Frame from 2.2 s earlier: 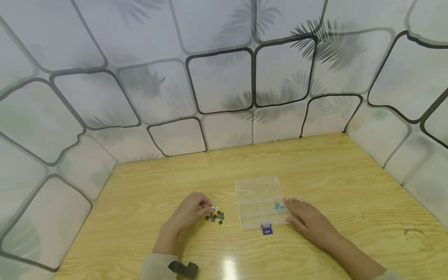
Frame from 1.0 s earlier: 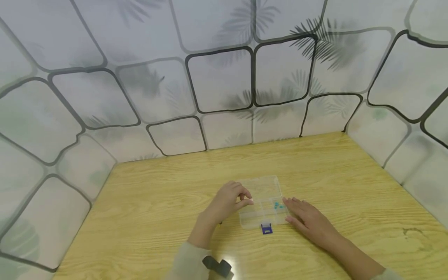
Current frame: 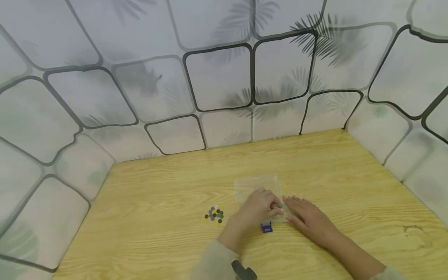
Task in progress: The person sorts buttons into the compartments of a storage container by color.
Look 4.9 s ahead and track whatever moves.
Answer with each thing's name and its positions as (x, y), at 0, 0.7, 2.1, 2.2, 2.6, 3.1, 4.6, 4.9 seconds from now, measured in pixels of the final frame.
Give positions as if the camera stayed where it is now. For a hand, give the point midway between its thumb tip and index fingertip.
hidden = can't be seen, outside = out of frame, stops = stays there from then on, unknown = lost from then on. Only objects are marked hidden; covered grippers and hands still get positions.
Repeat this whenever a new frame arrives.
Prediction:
white button: (216, 207) (216, 207) (216, 207) (216, 207) (216, 207) (217, 205) (225, 197) (233, 197)
left hand: (281, 209) (278, 208) (221, 195) (219, 195) (216, 199) (218, 205) (225, 198) (234, 198)

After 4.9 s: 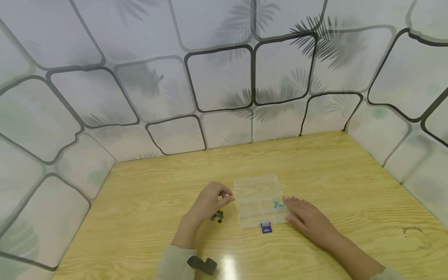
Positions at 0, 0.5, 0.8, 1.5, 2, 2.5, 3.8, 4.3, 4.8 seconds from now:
white button: (233, 197) (262, 207) (275, 210) (281, 214) (279, 218) stops
left hand: (234, 198) (262, 207) (274, 211) (280, 213) (270, 212) (246, 212) (206, 217) (207, 220) (207, 221)

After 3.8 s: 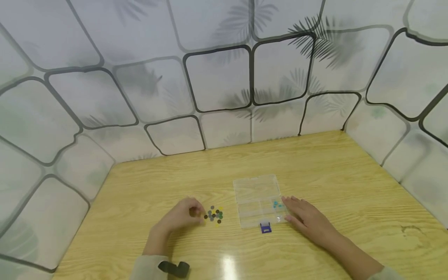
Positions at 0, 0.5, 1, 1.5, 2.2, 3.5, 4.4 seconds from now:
yellow button: (205, 221) (205, 220) (206, 220) (206, 220) (210, 213) (248, 196) (265, 204)
left hand: (205, 218) (206, 220) (206, 221) (205, 221) (209, 215) (248, 197) (265, 204)

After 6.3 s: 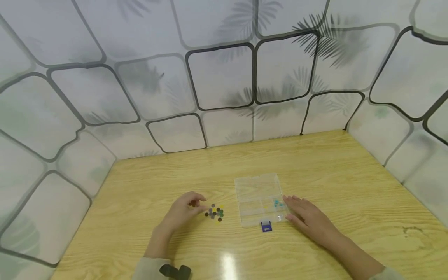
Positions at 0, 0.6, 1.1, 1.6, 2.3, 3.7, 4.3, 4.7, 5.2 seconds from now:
black button: (206, 214) (207, 214) (208, 215) (207, 215) (207, 214) (208, 213) (213, 207) (222, 207) (242, 205)
left hand: (207, 205) (207, 215) (208, 215) (207, 215) (208, 215) (208, 214) (214, 209) (223, 208) (242, 206)

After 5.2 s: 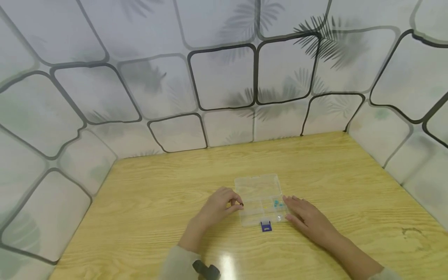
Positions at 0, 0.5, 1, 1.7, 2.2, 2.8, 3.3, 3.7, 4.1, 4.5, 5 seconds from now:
black button: (242, 205) (261, 207) (268, 210) (268, 217) stops
yellow button: (217, 219) (217, 219) (217, 219) (217, 219) (217, 219) (217, 219) (216, 219) (219, 219) (219, 219) (222, 218) (235, 212)
left hand: (242, 205) (261, 208) (269, 210) (265, 211) (243, 213) (220, 210) (218, 221) (220, 222) (220, 222) (221, 220) (235, 213)

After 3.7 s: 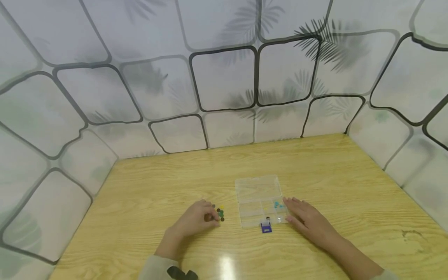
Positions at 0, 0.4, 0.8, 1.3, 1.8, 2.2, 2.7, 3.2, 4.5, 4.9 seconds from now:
yellow button: (219, 220) (219, 220) (222, 218) (235, 212) (254, 209) (265, 208) stops
left hand: (220, 222) (220, 222) (221, 220) (235, 214) (254, 209) (264, 207) (266, 205) (263, 203) (211, 206) (211, 209)

